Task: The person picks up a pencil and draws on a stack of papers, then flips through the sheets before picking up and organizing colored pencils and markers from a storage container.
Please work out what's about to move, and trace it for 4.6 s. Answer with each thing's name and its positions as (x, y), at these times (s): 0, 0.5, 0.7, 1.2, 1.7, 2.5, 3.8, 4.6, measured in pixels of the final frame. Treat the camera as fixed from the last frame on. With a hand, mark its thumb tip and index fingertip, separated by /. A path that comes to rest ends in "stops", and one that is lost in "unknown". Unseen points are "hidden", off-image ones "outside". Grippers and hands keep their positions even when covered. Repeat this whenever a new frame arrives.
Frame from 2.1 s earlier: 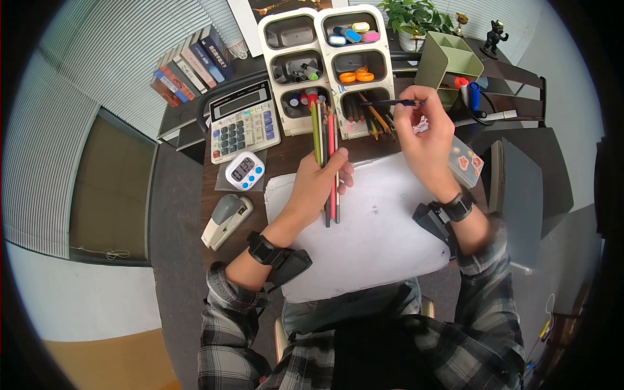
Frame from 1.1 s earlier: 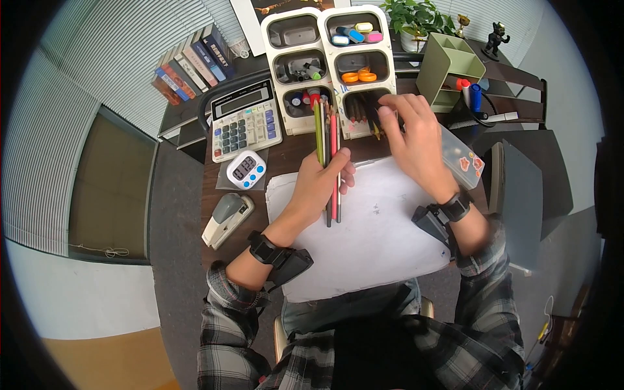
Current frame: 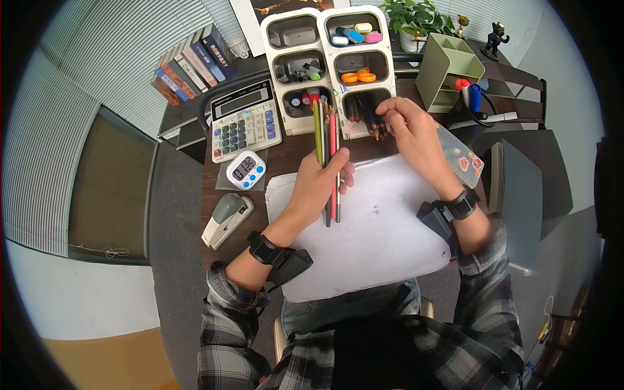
bunch of colored pencils: (329, 160) (328, 160) (328, 159) (328, 159) (316, 151) (317, 151) (336, 160) (316, 154)
pink pencil: (333, 162) (333, 162) (333, 162) (334, 161) (320, 155) (322, 155) (342, 163) (323, 155)
lime green pencil: (320, 151) (319, 151) (320, 152) (320, 151) (304, 149) (306, 149) (327, 152) (309, 150)
left hand: (345, 149)/(347, 162) (345, 149)/(346, 161) (345, 149)/(346, 161) (345, 149)/(347, 160) (328, 138)/(332, 152) (331, 140)/(334, 154) (356, 156)/(354, 172) (330, 137)/(333, 152)
right hand: (394, 112)/(385, 113) (395, 115)/(392, 114) (396, 111)/(393, 109) (379, 124)/(387, 116) (357, 162)/(352, 138) (361, 158)/(361, 142) (360, 144)/(352, 145) (400, 127)/(407, 119)

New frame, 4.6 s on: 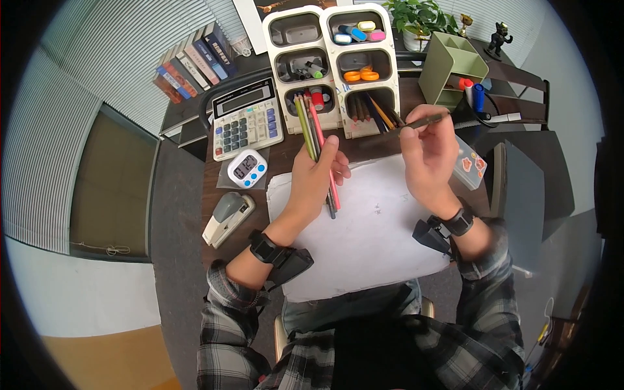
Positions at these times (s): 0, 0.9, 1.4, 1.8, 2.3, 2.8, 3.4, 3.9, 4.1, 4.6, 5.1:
bunch of colored pencils: (318, 153) (318, 153) (318, 153) (318, 153) (318, 153) (335, 160) (343, 162) (327, 160) (326, 160) (327, 160) (335, 160)
dark olive-brown pencil: (419, 123) (375, 117) hidden hidden hidden hidden hidden hidden hidden hidden hidden
yellow-orange pencil: hidden hidden hidden hidden hidden (350, 139) (368, 150) (402, 118) (403, 113) (385, 101) (376, 112)
pink pencil: (325, 154) (325, 154) (325, 154) (324, 154) (325, 154) (344, 161) (350, 168) (335, 168) (335, 168) (334, 166) (343, 170)
lime green pencil: (311, 149) (311, 149) (311, 149) (311, 149) (312, 149) (326, 153) (333, 155) (321, 153) (321, 153) (321, 153) (329, 152)
right hand: (403, 127)/(410, 119) (379, 136)/(376, 110) (386, 131)/(379, 112) (381, 133)/(377, 116) (375, 135)/(373, 113) (363, 144)/(373, 127) (373, 133)/(380, 129) (421, 109)/(424, 100) (421, 110)/(426, 100) (390, 110)/(392, 99) (384, 121)/(385, 114)

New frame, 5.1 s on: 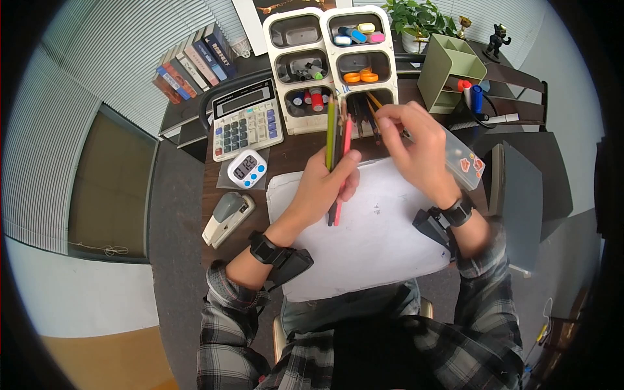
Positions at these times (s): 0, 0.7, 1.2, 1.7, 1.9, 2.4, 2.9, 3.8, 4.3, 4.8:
bunch of colored pencils: (335, 160) (342, 162) (319, 157) (318, 157) (321, 157) (346, 167) (324, 156) (338, 164) (323, 158) (322, 156)
pink pencil: (343, 170) (355, 178) (408, 96) (385, 102) (383, 114) stops
reddish-brown pencil: hidden (359, 144) (326, 144) (325, 145) (329, 144) (365, 152) (406, 102) hidden hidden hidden
dark brown pencil: hidden hidden hidden hidden hidden hidden hidden (357, 145) (394, 117) (403, 107)
blue pencil: hidden (345, 144) (315, 142) (316, 141) hidden hidden hidden hidden (324, 143) (320, 141)
lime green pencil: (330, 152) (334, 155) (311, 151) (313, 150) (316, 150) (344, 164) (318, 151) (332, 166) (318, 160) (316, 157)
left hand: (353, 149)/(347, 166) (362, 157)/(359, 176) (332, 137)/(334, 154) (333, 135)/(335, 152) (338, 138)/(334, 161) (367, 165)/(365, 165) (333, 138)/(339, 149) (356, 155)/(363, 158) (335, 138)/(346, 149) (329, 142)/(338, 142)
right hand: (384, 121)/(384, 115) (374, 127)/(374, 126) (442, 83)/(444, 81) (390, 110)/(394, 107) (389, 112)/(395, 107) (371, 141)/(382, 144) (424, 96)/(423, 90) (378, 132)/(382, 119) (442, 86)/(434, 83) (415, 107)/(414, 101)

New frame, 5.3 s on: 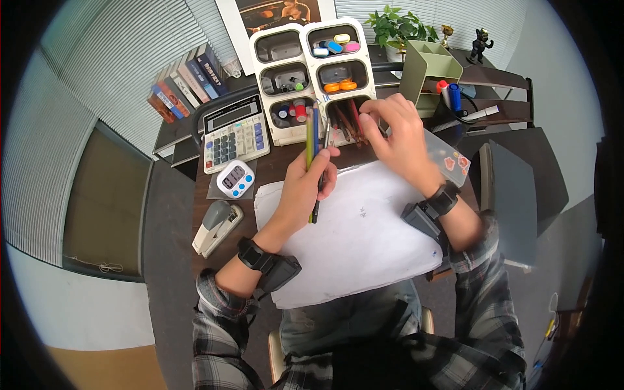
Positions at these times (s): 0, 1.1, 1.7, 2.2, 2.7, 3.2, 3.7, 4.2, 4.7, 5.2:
bunch of colored pencils: (315, 164) (305, 162) (323, 172) (304, 165) (306, 166) (328, 173) hidden hidden hidden hidden
black pencil: (322, 170) (363, 106) hidden hidden hidden hidden hidden hidden hidden hidden
blue pencil: (316, 146) (309, 146) (344, 150) (382, 101) (348, 120) stops
gray pencil: hidden (303, 141) (337, 148) (305, 142) (310, 142) (348, 148) (390, 98) (370, 104) hidden hidden
lime green pencil: (310, 167) (302, 163) (321, 173) (302, 166) (304, 166) (326, 175) (308, 170) (308, 169) (329, 157) (366, 115)
left hand: (325, 149)/(336, 154) (313, 146)/(326, 150) (336, 163)/(352, 170) (312, 146)/(325, 151) (314, 147)/(324, 157) (345, 162)/(355, 167) (321, 148)/(332, 161) (306, 146)/(316, 159) (328, 158)/(338, 147) (322, 155)/(322, 143)
right hand: (366, 116)/(368, 111) (377, 107)/(378, 100) (351, 137)/(359, 131) (406, 94)/(402, 88) (367, 116)/(363, 110) (359, 131)/(362, 130) (424, 85)/(419, 80) (384, 105)/(385, 97) (361, 125)/(362, 116) (408, 88)/(407, 85)

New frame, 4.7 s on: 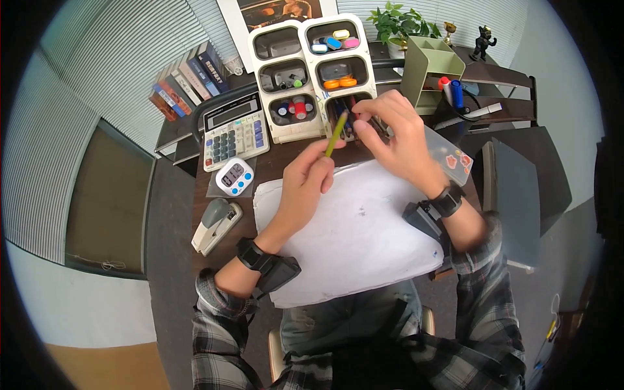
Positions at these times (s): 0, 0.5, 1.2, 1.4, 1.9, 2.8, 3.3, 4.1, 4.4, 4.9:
bunch of colored pencils: hidden hidden hidden hidden (352, 121) (352, 124) (354, 122) (355, 122) (356, 122) (375, 116)
pink pencil: (353, 105) (353, 105) (353, 105) (353, 105) (370, 116) hidden hidden hidden hidden hidden
lime green pencil: (328, 155) (365, 112) (335, 119) (335, 119) (338, 117) hidden hidden hidden hidden hidden
left hand: (326, 156)/(337, 144) (321, 153)/(320, 141) (321, 155)/(319, 139) (325, 157)/(319, 135) (335, 145)/(329, 110) (334, 133)/(334, 103) (337, 133)/(330, 100) (337, 131)/(333, 101) (336, 133)/(334, 97) (339, 131)/(334, 103)
right hand: (360, 122)/(361, 113) (408, 84)/(407, 81) (368, 109)/(367, 106) (387, 101)/(382, 93) (370, 136)/(358, 108) (354, 135)/(349, 106) (347, 135)/(346, 107) (345, 127)/(346, 106) (345, 129)/(345, 108) (356, 113)/(361, 102)

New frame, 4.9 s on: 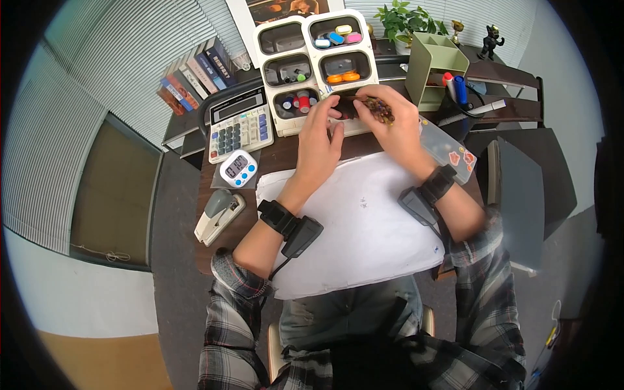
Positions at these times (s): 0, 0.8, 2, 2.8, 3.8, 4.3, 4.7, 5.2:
bunch of colored pencils: (376, 109) (388, 101) (364, 144) (354, 145) (347, 144) (344, 142) stops
left hand: (342, 125)/(337, 97) (353, 128)/(336, 92) (385, 166)/(386, 164) (373, 154)/(379, 150) (359, 144)/(363, 141) (359, 143)/(363, 139) (359, 144)/(359, 134) (359, 139)/(361, 129)
right hand: (358, 106)/(362, 95) (378, 93)/(384, 87) (343, 128)/(340, 130) (344, 121)/(331, 131) (354, 115)/(341, 129) (356, 115)/(351, 129) (352, 121)/(351, 124) (367, 107)/(357, 109)

